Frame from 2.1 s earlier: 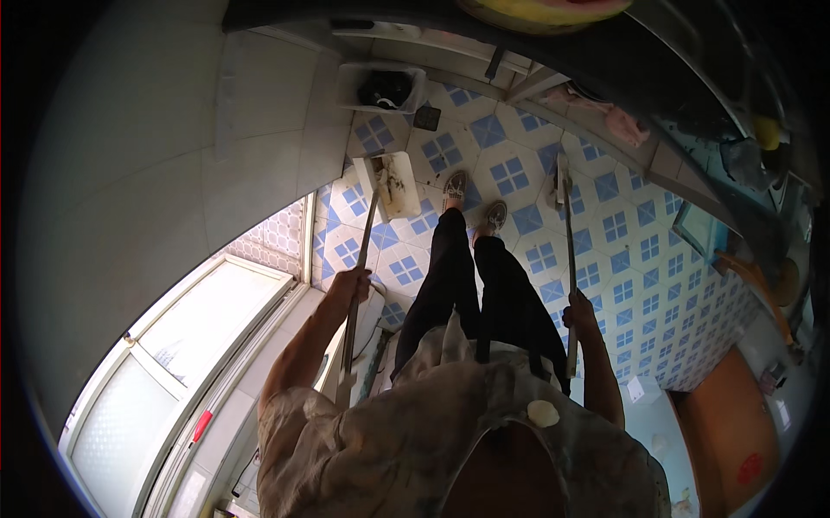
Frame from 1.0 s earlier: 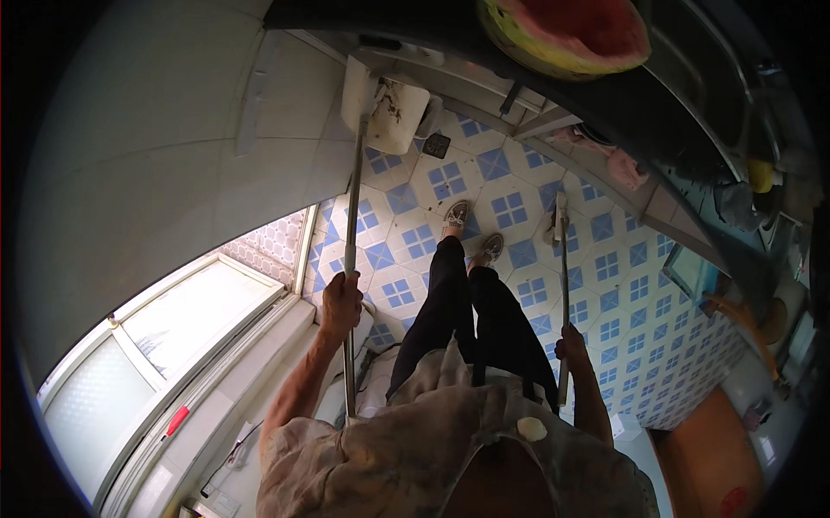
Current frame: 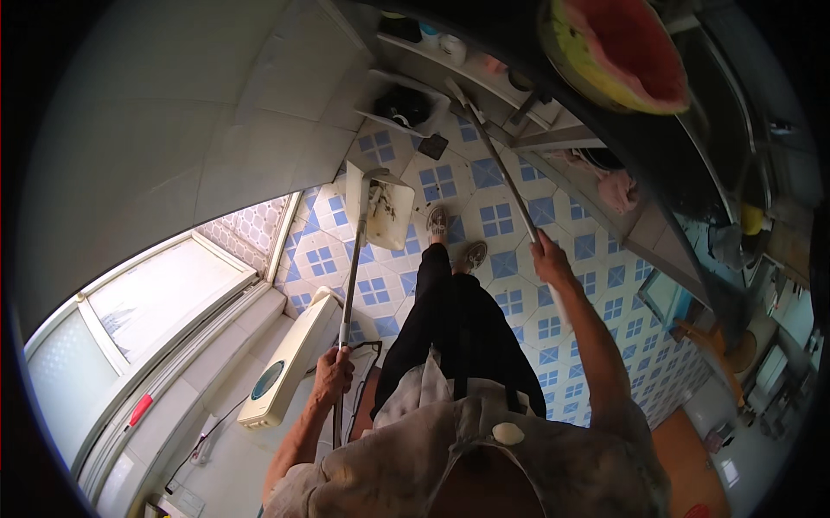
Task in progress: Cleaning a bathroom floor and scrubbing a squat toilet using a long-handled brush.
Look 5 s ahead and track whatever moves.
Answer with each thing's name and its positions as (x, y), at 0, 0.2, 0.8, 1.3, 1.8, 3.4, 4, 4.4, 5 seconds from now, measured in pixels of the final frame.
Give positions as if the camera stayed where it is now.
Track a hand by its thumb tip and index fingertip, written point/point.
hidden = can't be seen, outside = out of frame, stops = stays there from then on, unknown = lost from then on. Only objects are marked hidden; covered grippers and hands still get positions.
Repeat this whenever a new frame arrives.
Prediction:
white long-handled dustpan: (379, 210) (367, 212) (366, 192) (367, 183) (343, 233) (311, 244) (316, 230) (320, 234) (322, 226)
long-handled broom: (501, 166) (487, 142) (448, 110) (430, 154) (412, 183) (443, 184) (481, 128) (490, 183) (489, 241)
white trash bin with plastic liner: (402, 104) (402, 104) (381, 109) (372, 139) (356, 185) (361, 190) (368, 194) stops
left hand: (346, 348)/(352, 355) (349, 344)/(355, 351) (361, 295)/(368, 303) (362, 283)/(373, 290) (348, 324)/(359, 331) (367, 387)/(378, 384) (367, 380)/(379, 379) (372, 380)/(382, 380) (392, 367)/(399, 372)
right hand: (533, 243)/(535, 229) (525, 201)/(528, 183) (506, 158)/(501, 136) (485, 204)/(482, 185) (473, 234)/(471, 214) (505, 208)/(503, 200) (525, 174)/(527, 157) (542, 240)/(546, 233) (557, 291)/(559, 286)

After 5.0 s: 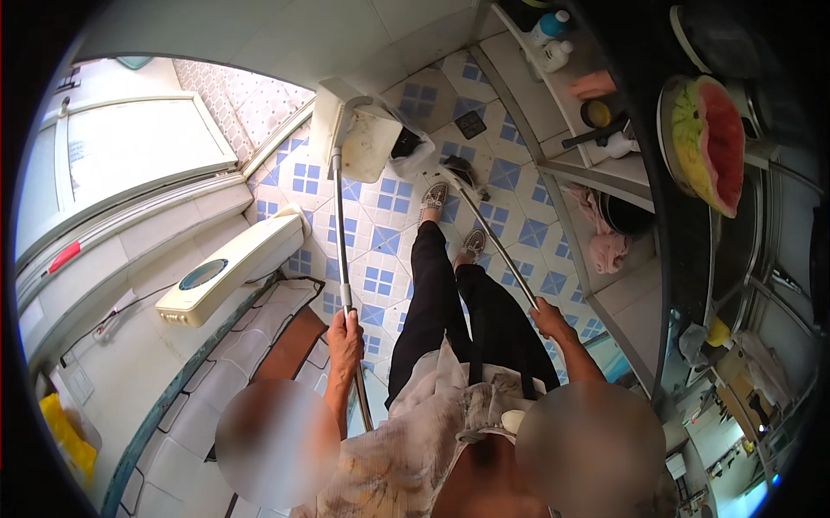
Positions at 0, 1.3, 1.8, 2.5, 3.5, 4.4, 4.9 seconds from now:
white long-handled dustpan: (355, 137) (412, 112) (411, 107) (411, 110) (408, 106) stops
long-handled broom: (492, 236) (474, 242) (478, 235) (481, 228) (483, 227) (480, 227) (476, 234)
left hand: (354, 311)/(358, 319) (350, 260)/(345, 254) (346, 238)/(342, 234) (351, 241)/(345, 238) (357, 243)/(352, 242) stops
right hand: (533, 310)/(534, 306) (509, 327)/(514, 326) (508, 331)/(516, 327) (513, 330)/(520, 326) (514, 329)/(520, 326) (511, 329)/(520, 327) (508, 324)/(516, 329)

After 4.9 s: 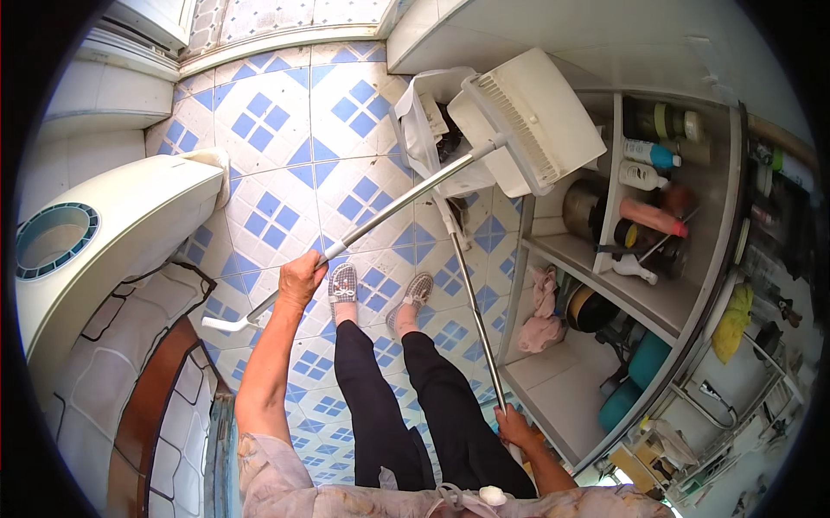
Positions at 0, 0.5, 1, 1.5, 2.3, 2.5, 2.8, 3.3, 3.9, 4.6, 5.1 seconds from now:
white long-handled dustpan: (521, 124) (515, 124) (502, 130) (515, 136) (503, 134) (505, 132) (500, 124) (536, 138) (595, 155) (647, 241) (675, 261)
long-handled broom: (471, 298) (468, 294) (474, 291) (473, 290) (481, 288) (480, 286) (480, 286) (477, 293) (488, 319) (536, 370) (564, 353)
left hand: (325, 260)/(315, 261) (307, 252)/(298, 253) (320, 253)/(310, 255) (322, 242)/(315, 243) (329, 241)/(322, 241) (327, 241)/(321, 242) (327, 245)/(321, 249) (332, 279)/(322, 280) (405, 415)/(387, 435) (492, 468)/(474, 497) (542, 445)/(527, 478)
right hand: (497, 410)/(499, 413) (494, 409)/(497, 415) (500, 412)/(500, 413) (500, 410)/(502, 412) (504, 411)/(506, 409) (505, 410)/(506, 410) (504, 407)/(505, 408) (500, 404)/(503, 409) (501, 398)/(502, 398) (562, 510)/(553, 516) (564, 496)/(552, 504)

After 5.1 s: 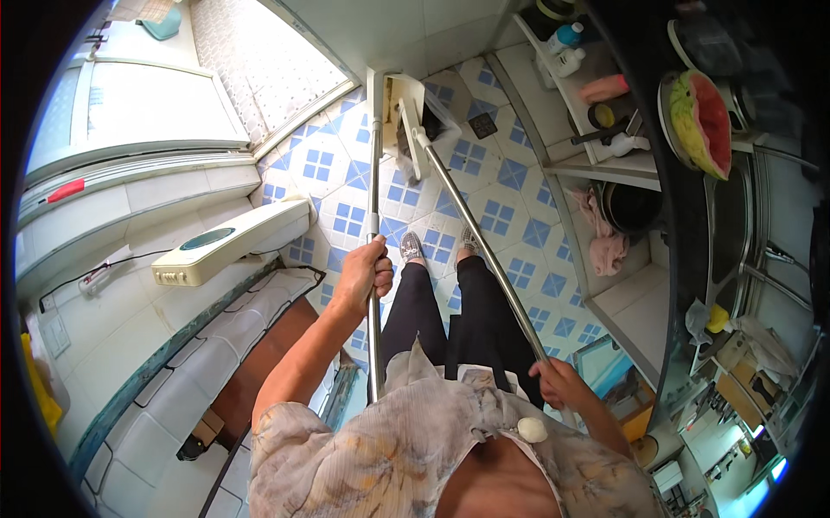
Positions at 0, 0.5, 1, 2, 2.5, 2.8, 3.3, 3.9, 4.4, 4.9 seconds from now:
white long-handled dustpan: (393, 117) (392, 119) (384, 121) (408, 100) (413, 95) (405, 99) (417, 89) (462, 77) (433, 98) (441, 99)
long-handled broom: (462, 207) (441, 192) (435, 188) (482, 203) (484, 214) (505, 243) (518, 237) (558, 192) (546, 184) (544, 189)
left hand: (382, 236)/(376, 257) (385, 245)/(376, 262) (374, 248)/(368, 263) (378, 238)/(370, 254) (373, 235)/(367, 251) (363, 238)/(361, 258) (368, 268)/(359, 270) (371, 220)/(364, 222) (380, 209)/(374, 211) (382, 207)/(377, 209)
right hand: (542, 364)/(535, 377) (477, 292)/(480, 311) (480, 290)/(483, 310) (544, 367)/(546, 385) (558, 375)/(556, 395) (574, 407)/(578, 424) (576, 378)/(579, 394) (597, 315)/(593, 333) (583, 292)/(578, 311) unknown

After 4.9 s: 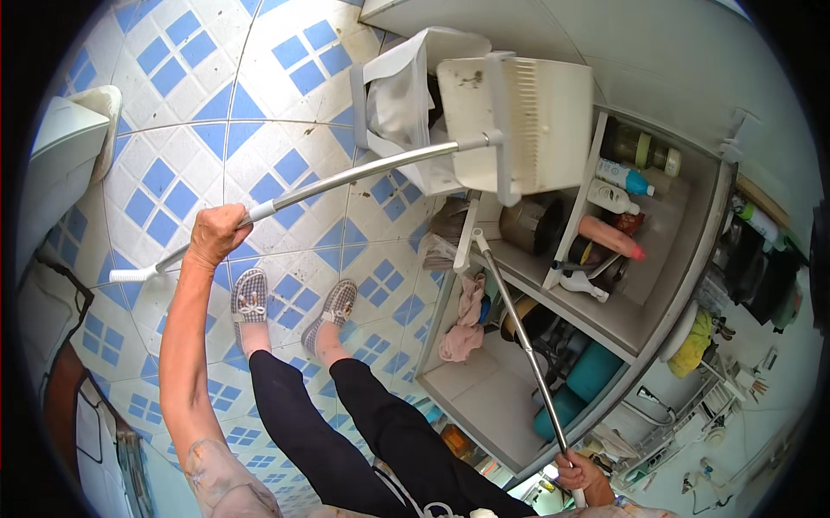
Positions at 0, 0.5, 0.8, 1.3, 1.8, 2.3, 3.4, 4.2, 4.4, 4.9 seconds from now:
white long-handled dustpan: (511, 127) (525, 121) (533, 145) (517, 124) (615, 168) (773, 282) outside (285, 506) (282, 510) outside
long-handled broom: (525, 315) (518, 320) (514, 324) (515, 323) (518, 343) (538, 359) (544, 358) (451, 413) (403, 449) outside
left hand: (246, 218)/(237, 219) (257, 234)/(247, 236) (253, 238)/(244, 238) (253, 223)/(243, 227) (365, 379)/(338, 377) outside outside outside outside outside

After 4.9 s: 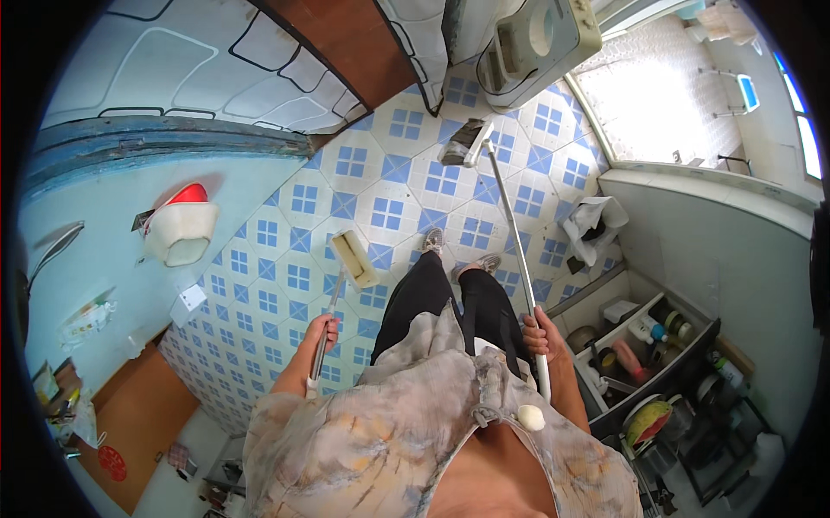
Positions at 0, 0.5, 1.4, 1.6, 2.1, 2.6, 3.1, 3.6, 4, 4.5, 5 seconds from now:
white long-handled dustpan: (351, 260) (341, 250) (363, 220) (363, 218) (345, 220) (332, 217) (321, 206) (317, 195) (308, 192) (308, 192) hidden
long-handled broom: (511, 223) (526, 228) (554, 243) (561, 247) (556, 243) (550, 236) (549, 245) (570, 254) (594, 234) (639, 187) (680, 138)
left hand: (331, 314)/(337, 320) (322, 299)/(328, 303) (334, 272)/(338, 278) (336, 269)/(340, 275) (319, 259)/(322, 265) (267, 219)/(267, 217) (222, 197)/(230, 192) (207, 170)/(215, 171) (226, 180)/(233, 180) (311, 157)/(316, 163) (438, 61)/(439, 68)
right hand: (539, 307)/(536, 324) (553, 308)/(549, 325) (562, 328)/(555, 345) (562, 333)/(555, 350) (560, 338)/(555, 353) (561, 338)/(554, 351) (560, 338)/(554, 352) (563, 336)/(555, 349) (586, 305)/(579, 316) (632, 247)/(627, 255) (674, 159)/(673, 159)

